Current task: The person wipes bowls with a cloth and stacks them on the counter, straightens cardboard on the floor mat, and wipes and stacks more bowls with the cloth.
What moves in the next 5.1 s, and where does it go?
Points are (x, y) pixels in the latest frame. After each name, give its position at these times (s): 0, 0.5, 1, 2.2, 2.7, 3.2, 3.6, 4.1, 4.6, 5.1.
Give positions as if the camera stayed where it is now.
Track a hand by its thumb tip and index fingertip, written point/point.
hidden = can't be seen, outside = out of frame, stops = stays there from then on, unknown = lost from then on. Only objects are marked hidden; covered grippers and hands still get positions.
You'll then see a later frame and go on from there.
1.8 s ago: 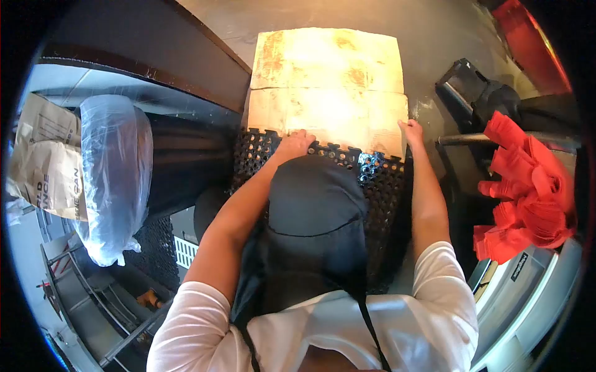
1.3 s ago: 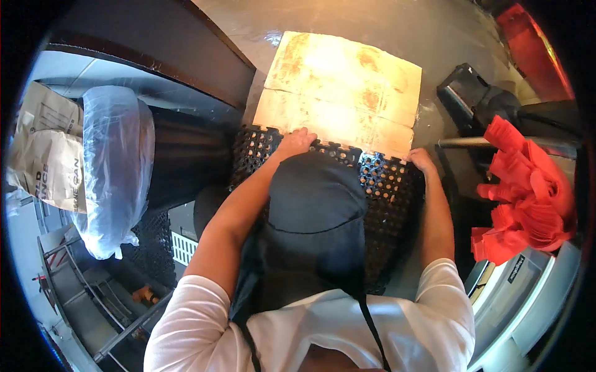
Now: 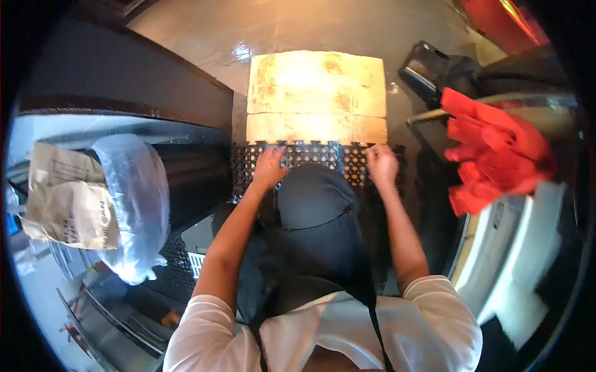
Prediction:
black perforated rubber mat: (317, 158) (302, 193) stops
left hand: (285, 166)/(284, 147) (231, 286)/(225, 255) unknown
right hand: (370, 151)/(375, 152) (409, 305)/(412, 298) unknown

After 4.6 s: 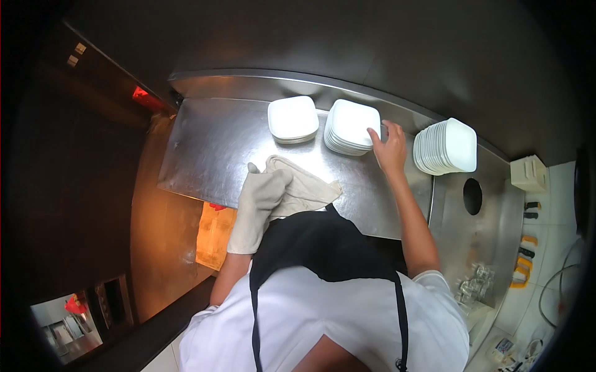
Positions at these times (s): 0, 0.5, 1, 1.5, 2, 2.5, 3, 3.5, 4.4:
off-white cloth: (277, 193) (277, 193) (255, 193) (220, 174) (246, 190) (246, 198) (291, 151) (254, 153) (292, 167)
white square bowl: (355, 123) (357, 122) (298, 161) (180, 101) (251, 131) (250, 145) (279, 184) (265, 189) (294, 114)
left hand: (273, 174)/(281, 175) (281, 174)/(279, 182) (269, 144)/(284, 137) (150, 117)/(169, 95) (281, 178)/(246, 150) (252, 157)/(246, 141) (288, 175)/(292, 158) (275, 162)/(274, 152) (286, 134)/(286, 131)
right hand: (373, 132)/(381, 129) (375, 125)/(385, 128) (325, 149)/(335, 151) (306, 198)/(303, 187) (265, 160)/(253, 148) (289, 170)/(284, 160) (287, 134)/(276, 120) (262, 141)/(249, 123) (315, 184)/(314, 175)

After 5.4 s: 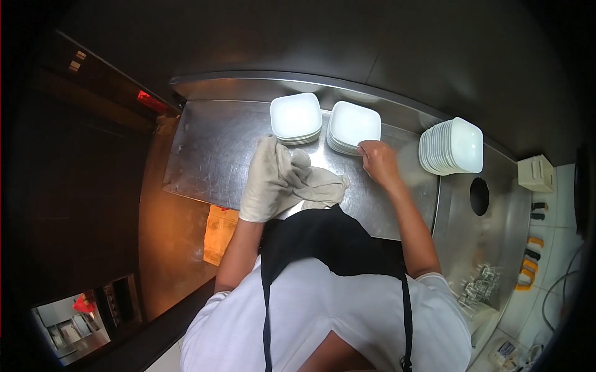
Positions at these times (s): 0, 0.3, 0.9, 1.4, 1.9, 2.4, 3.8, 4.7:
off-white cloth: (284, 177) (285, 182) (268, 187) (234, 187) (248, 187) (249, 190) (293, 166) (287, 170)
white square bowl: (355, 124) (356, 123) (314, 153) (191, 125) (260, 131) (267, 147) (295, 116) (299, 110)
left hand: (280, 146)/(290, 145) (281, 147)/(295, 149) (308, 166)/(308, 145) (150, 139)/(168, 128) (255, 160)/(256, 144) (241, 151)/(242, 138) (291, 143)/(288, 148) (280, 141)/(294, 138)
right hand: (363, 150)/(361, 148) (367, 141)/(367, 138) (335, 185)/(336, 171) (328, 197)/(325, 183) (270, 162)/(263, 145) (281, 165)/(285, 156) (315, 185)/(312, 172) (366, 149)/(365, 147)

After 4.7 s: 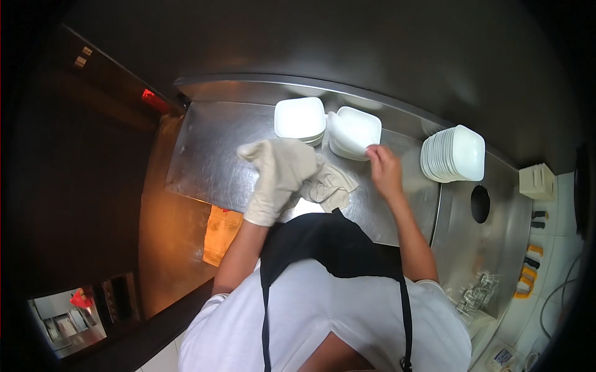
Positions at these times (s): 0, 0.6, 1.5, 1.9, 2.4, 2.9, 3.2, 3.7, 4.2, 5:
off-white cloth: (289, 174) (252, 192) (275, 188) (263, 202) (271, 174) (268, 161) (266, 176) (294, 167) (284, 171) (279, 167)
white square bowl: (352, 133) (245, 115) (293, 177) (252, 145) (300, 187) (246, 140) (268, 139) (299, 116) stops
left hand: (282, 144)/(297, 142) (202, 125)/(235, 112) (274, 161)/(272, 148) (267, 161)/(250, 146) (295, 167)/(292, 155) (259, 146)/(265, 143) (272, 141)/(269, 139) (305, 143)/(298, 147) (275, 139)/(278, 147) (276, 127)/(276, 128)
right hand: (368, 155)/(367, 153) (311, 202)/(307, 181) (294, 149)/(296, 133) (320, 164)/(316, 152) (297, 156)/(290, 135) (296, 169)/(282, 145) (298, 175)/(291, 164) (322, 193)/(314, 186) (327, 151)/(326, 136) (320, 140)/(311, 132)

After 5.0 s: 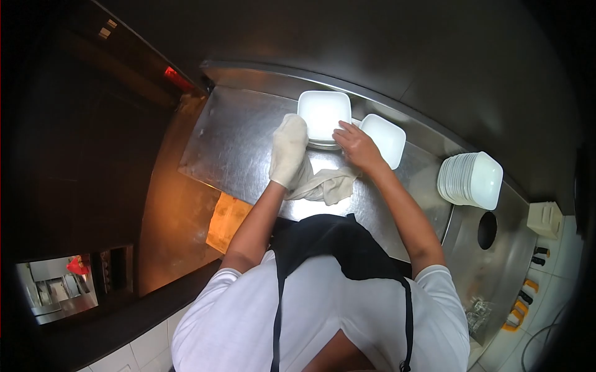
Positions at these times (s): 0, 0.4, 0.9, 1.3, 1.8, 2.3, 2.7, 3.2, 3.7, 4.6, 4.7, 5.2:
off-white cloth: (300, 167) (305, 165) (301, 164) (304, 164) (301, 161) (302, 161) (302, 163) (301, 158) (300, 158) (303, 158) (304, 157) (276, 157)
white square bowl: (324, 114) (327, 118) (316, 124) (321, 119) (324, 118) (322, 118) (323, 119) (323, 117) (323, 117) stops
left hand: (302, 127)/(302, 127) (304, 121)/(305, 122) (291, 120)/(292, 120) (304, 125)/(307, 123) (302, 120)/(308, 118) (304, 121)/(308, 117) (304, 118)/(310, 116) (301, 121)/(303, 112) (303, 120)/(304, 115) (291, 110)/(300, 106) (291, 108)/(300, 105) (266, 132)/(268, 131)
right hand: (344, 145)/(336, 135) (344, 111)/(353, 109) (336, 118)/(343, 117) (342, 115)/(348, 113) (347, 114)/(353, 114) (348, 116)/(351, 112) (347, 118)/(350, 117) (339, 111)/(347, 106) (338, 109)/(346, 104) (347, 119)/(351, 119) (347, 120)/(352, 120) (394, 147)/(405, 142)

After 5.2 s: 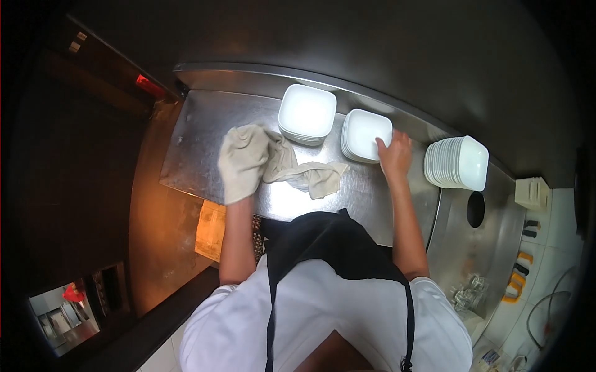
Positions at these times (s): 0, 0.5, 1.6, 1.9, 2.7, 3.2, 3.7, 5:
off-white cloth: (263, 160) (270, 185) (242, 200) (310, 196) (272, 201) (268, 196) (310, 174) (284, 181)
white square bowl: (369, 134) (372, 135) (182, 152) (246, 155) (288, 141) (288, 142) (297, 128) (274, 138)
left hand: (249, 135)/(251, 133) (273, 163)/(266, 151) (138, 172)/(163, 143) (203, 166)/(219, 143) (273, 168)/(272, 156) (290, 167)/(278, 152) (301, 152)/(304, 141) (272, 140)/(276, 138)
right hand: (380, 137)/(391, 132) (395, 148)/(400, 148) (351, 212)/(343, 202) (375, 170)/(384, 131) (288, 172)/(282, 160) (305, 176)/(298, 168) (323, 194)/(318, 163) (304, 180)/(297, 170)

